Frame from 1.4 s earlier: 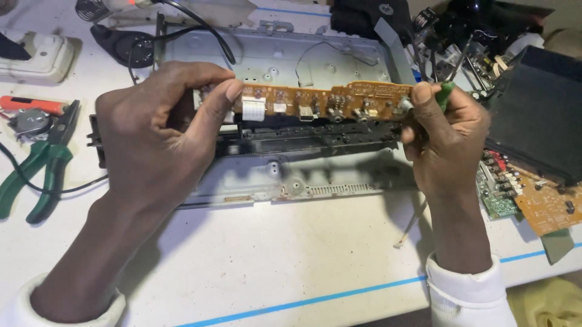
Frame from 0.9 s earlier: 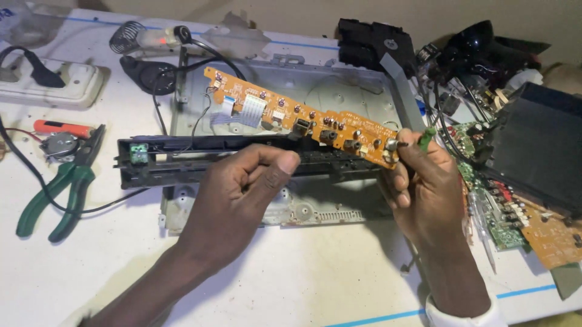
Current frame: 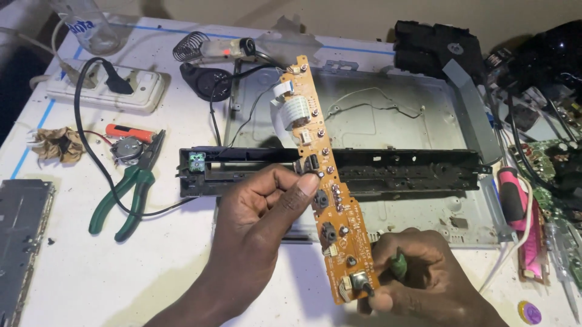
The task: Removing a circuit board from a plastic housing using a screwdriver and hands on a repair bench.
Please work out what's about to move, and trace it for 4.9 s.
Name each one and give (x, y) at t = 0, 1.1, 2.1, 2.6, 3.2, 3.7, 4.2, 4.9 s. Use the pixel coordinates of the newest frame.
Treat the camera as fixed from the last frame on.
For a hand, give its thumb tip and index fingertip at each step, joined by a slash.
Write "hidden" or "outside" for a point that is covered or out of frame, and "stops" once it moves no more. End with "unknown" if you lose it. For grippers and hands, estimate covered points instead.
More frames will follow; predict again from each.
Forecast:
long orange circuit board with cables: (322, 177) (324, 188) (318, 181) (322, 170) (342, 129) (357, 129) (380, 149) (391, 222)
green-handled screwdriver: (398, 264) (376, 276) (356, 271) (374, 256) (432, 192) (459, 187) (515, 185) (577, 259)
left hand: (311, 182)/(309, 212) (313, 185)/(315, 217) (328, 199)/(304, 219) (315, 182)/(307, 220) (235, 129)/(225, 110) (248, 137)/(257, 116) (274, 154)/(265, 159) (277, 214)/(309, 206)
right hand: (368, 295)/(370, 290) (347, 307)/(362, 298) (327, 298)/(357, 296) (349, 275)/(372, 281) (409, 207)/(399, 192) (434, 197)/(430, 183) (481, 176)/(488, 200) (501, 199)/(493, 210)

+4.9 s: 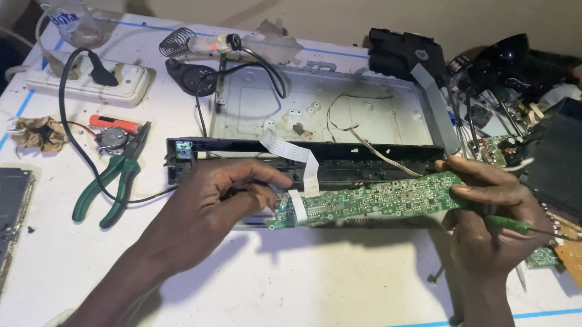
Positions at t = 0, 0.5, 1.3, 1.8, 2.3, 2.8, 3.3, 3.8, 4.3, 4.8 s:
long orange circuit board with cables: (366, 202) (341, 220) (339, 222) (336, 219) (336, 220) (339, 218) (336, 219) (337, 231) (337, 236) (338, 236)
green-handled screwdriver: (517, 226) (525, 246) (486, 240) (466, 238) (477, 233) (462, 261) (424, 283) (417, 294) (444, 304) (437, 298)
left hand: (264, 193)/(293, 188) (284, 223)/(286, 201) (274, 211)/(278, 209) (274, 207)/(278, 206) (276, 208)/(277, 203) (276, 221)/(271, 203) (268, 183)/(270, 157) (283, 206)/(285, 211) (281, 204)/(285, 207) (296, 233)/(288, 227)
right hand: (458, 181)/(451, 190) (475, 226)/(467, 232) (476, 221)/(493, 229) (424, 218)/(437, 218) (413, 234)/(437, 228) (421, 229)/(429, 232) (422, 240)/(411, 232) (424, 288)/(405, 247) (446, 272)/(421, 262) (434, 272)/(416, 260)

